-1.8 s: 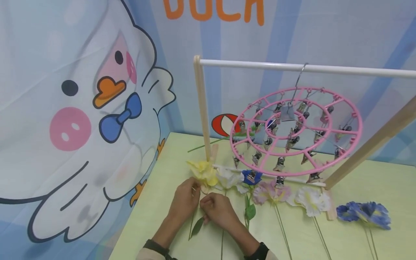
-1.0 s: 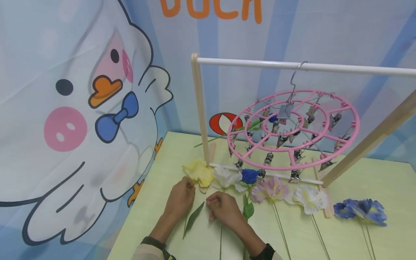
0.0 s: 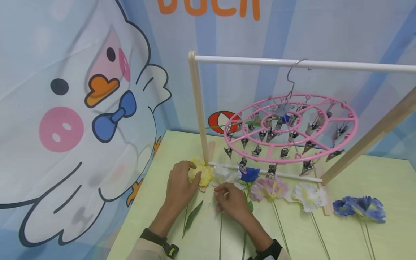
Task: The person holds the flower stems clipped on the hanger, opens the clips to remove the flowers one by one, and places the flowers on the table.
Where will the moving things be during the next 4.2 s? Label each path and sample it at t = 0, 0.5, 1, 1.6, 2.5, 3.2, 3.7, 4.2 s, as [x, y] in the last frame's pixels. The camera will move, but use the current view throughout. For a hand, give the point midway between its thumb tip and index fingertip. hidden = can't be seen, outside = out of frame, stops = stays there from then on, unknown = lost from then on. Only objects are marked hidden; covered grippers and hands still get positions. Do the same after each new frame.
left hand: [198, 167] [211, 154] [218, 150] [225, 143] [238, 150] [259, 162] [277, 167] [291, 171]
right hand: [215, 187] [222, 178] [228, 173] [230, 174] [240, 179] [235, 185] unknown

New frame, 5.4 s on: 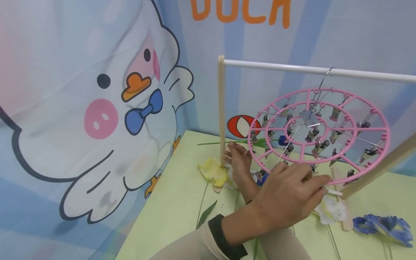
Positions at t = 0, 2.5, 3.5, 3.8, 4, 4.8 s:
pink round clip hanger: [317, 135] [324, 139] [315, 134] stops
blue artificial tulip: [252, 143] [260, 139] [244, 169] [244, 177] [244, 180] [248, 187]
left hand: [320, 180] [254, 159] [231, 165] [232, 168] [233, 168] [238, 170]
right hand: [228, 142] [236, 161] [236, 175] [236, 182] [237, 185] [241, 197]

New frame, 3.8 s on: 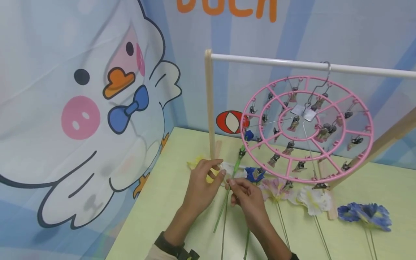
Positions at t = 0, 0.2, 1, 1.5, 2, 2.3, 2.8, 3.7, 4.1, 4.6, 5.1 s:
blue artificial tulip: [234, 172] [234, 175] [238, 182] [243, 186] [248, 191] [250, 192] [251, 191] [258, 188] [259, 188] [261, 187] [261, 185]
left hand: [222, 164] [223, 164] [228, 166] [234, 168] [239, 167] [242, 167] [247, 167] [241, 170] [240, 172] stops
right hand: [227, 177] [228, 180] [232, 192] [238, 198] [245, 203] [247, 205] [250, 204] [266, 196] [269, 193] [270, 188] [257, 179]

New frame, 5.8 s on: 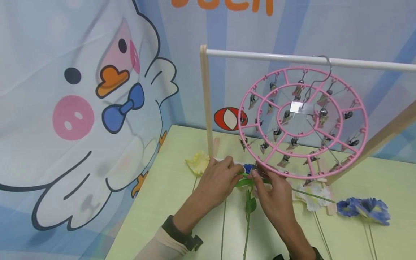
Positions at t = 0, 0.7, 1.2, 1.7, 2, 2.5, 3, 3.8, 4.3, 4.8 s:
blue artificial tulip: [252, 181] [251, 182] [250, 182] [250, 184] [249, 185] [244, 184] [236, 189] [222, 190] [209, 194] [204, 190]
left hand: [239, 172] [239, 171] [238, 172] [239, 173] [237, 174] [228, 175] [218, 178] [207, 178] [201, 176] [195, 165]
right hand: [249, 165] [248, 164] [247, 165] [248, 166] [249, 165] [249, 164] [246, 168] [224, 189] [212, 193] [204, 189]

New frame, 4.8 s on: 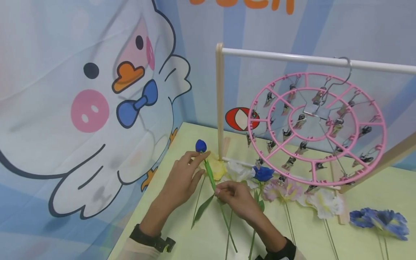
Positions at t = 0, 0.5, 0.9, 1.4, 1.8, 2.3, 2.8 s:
blue artificial tulip: [214, 186] [204, 181] [196, 178] [188, 174] [186, 176] [186, 179] hidden
left hand: [206, 161] [201, 172] [194, 173] [188, 168] [186, 168] [185, 173] unknown
right hand: [215, 185] [204, 180] [196, 178] [190, 173] [189, 174] [188, 178] unknown

